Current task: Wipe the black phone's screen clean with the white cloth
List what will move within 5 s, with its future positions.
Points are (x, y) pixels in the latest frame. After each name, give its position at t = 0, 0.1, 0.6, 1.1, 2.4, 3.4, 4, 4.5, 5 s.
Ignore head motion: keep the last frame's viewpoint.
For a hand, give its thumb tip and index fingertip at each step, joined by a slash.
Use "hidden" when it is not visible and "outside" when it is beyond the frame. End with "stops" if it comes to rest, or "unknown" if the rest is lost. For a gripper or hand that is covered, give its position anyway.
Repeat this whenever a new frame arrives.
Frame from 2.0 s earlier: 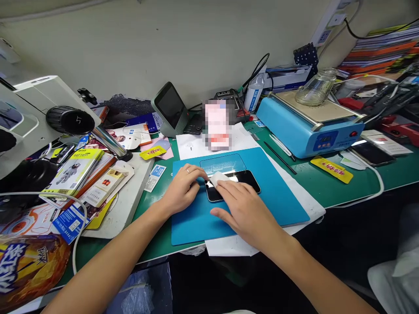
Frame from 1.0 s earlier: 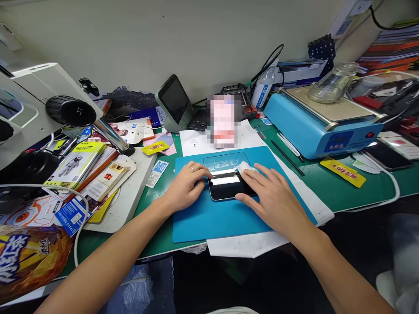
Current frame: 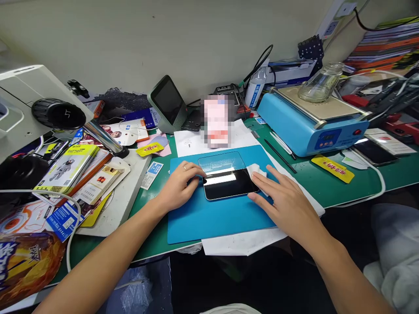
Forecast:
white cloth: (255, 171) (253, 174) (248, 173) (215, 186) (209, 187) (258, 180) (253, 172) (252, 170) (238, 170)
left hand: (196, 177)/(206, 178) (196, 177)/(206, 178) (196, 177)/(206, 179) (196, 177)/(206, 176) (196, 173)/(205, 172) stops
right hand: (249, 194)/(249, 174) (249, 197)/(248, 176) (241, 198)/(240, 177) (211, 218)/(210, 194) (214, 211)/(205, 194) (264, 194)/(252, 184) (249, 199)/(248, 177) (248, 193)/(247, 172) (227, 200)/(231, 173)

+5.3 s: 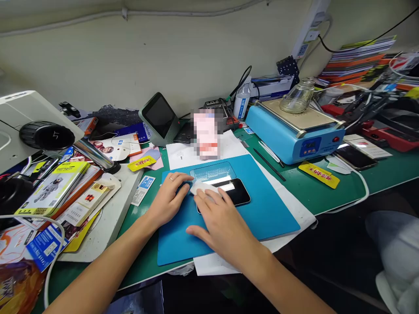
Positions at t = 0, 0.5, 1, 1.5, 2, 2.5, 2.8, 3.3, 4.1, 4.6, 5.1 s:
white cloth: (201, 188) (226, 188) (264, 182) (265, 172) stops
clear screen protector: (213, 173) (213, 173) (213, 173) (213, 173) (214, 171) (220, 192) stops
left hand: (188, 184)/(195, 181) (189, 184)/(194, 181) (189, 184)/(193, 178) (188, 189)/(192, 172) (187, 181)/(189, 166) (204, 205)/(203, 184) (208, 214)/(205, 186) (208, 216)/(207, 183) (204, 216)/(201, 186) stops
right hand: (188, 225)/(194, 196) (237, 209)/(222, 195) (273, 181)/(262, 177) (223, 162)/(225, 162) (228, 159)/(229, 163) (246, 197)/(234, 195) (241, 202)/(230, 183) (238, 201)/(230, 183) (239, 201)/(228, 186) stops

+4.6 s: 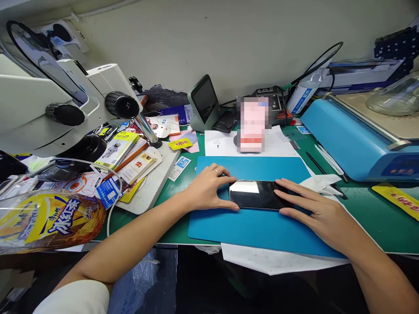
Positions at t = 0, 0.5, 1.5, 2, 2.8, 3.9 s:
right hand: (283, 207)/(271, 190) (282, 207)/(271, 191) (303, 193)/(286, 181) (282, 208)/(278, 178) (283, 207)/(275, 181) (282, 207)/(275, 181)

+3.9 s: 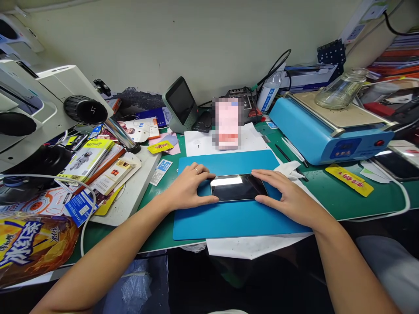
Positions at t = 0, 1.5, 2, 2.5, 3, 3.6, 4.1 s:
white cloth: (289, 170) (289, 170) (289, 170) (286, 172) (286, 178) (237, 184) (265, 181)
right hand: (256, 195)/(250, 172) (257, 196)/(251, 173) (257, 196)/(250, 173) (279, 177)/(275, 161) (273, 173)/(266, 173) (222, 200)/(214, 195) (253, 195)/(243, 185)

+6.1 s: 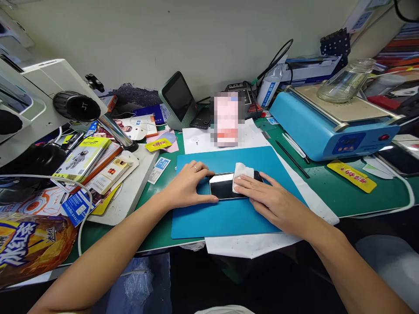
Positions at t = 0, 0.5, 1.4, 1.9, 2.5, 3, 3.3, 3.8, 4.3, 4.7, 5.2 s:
white cloth: (243, 176) (244, 183) (252, 185) (238, 188) (265, 182) (268, 182) (264, 176) (239, 169) (250, 179) (226, 172) (232, 185)
right hand: (253, 198)/(231, 189) (259, 204)/(233, 197) (263, 208)/(240, 197) (244, 202)/(233, 188) (263, 192)/(255, 181) (268, 196)/(257, 180) (267, 189)/(256, 177) (242, 187)/(231, 179) (252, 196)/(239, 183) (229, 191)/(219, 180) (238, 210)/(229, 212)

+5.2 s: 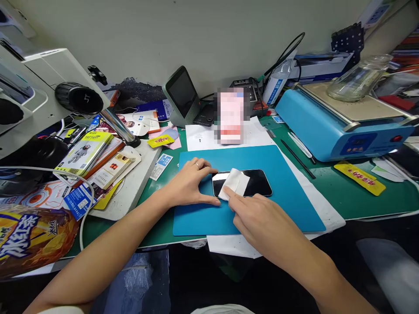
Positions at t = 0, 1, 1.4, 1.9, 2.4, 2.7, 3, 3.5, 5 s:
white cloth: (234, 184) (280, 193) (277, 193) (242, 182) (229, 183) (234, 184) (240, 183) (224, 180) (281, 159)
left hand: (221, 205)/(221, 173) (218, 200)/(218, 173) (219, 200)/(219, 173) (217, 200)/(219, 173) (218, 199)/(218, 174) (213, 193)/(219, 173) (213, 190)/(218, 173) (206, 175)/(218, 174) (215, 182)/(220, 175)
right hand: (241, 209)/(231, 211) (290, 215)/(271, 196) (283, 212)/(271, 196) (244, 206)/(231, 196) (233, 203)/(219, 197) (240, 202)/(226, 197) (245, 202)/(232, 197) (215, 204)/(209, 192) (271, 174)/(262, 166)

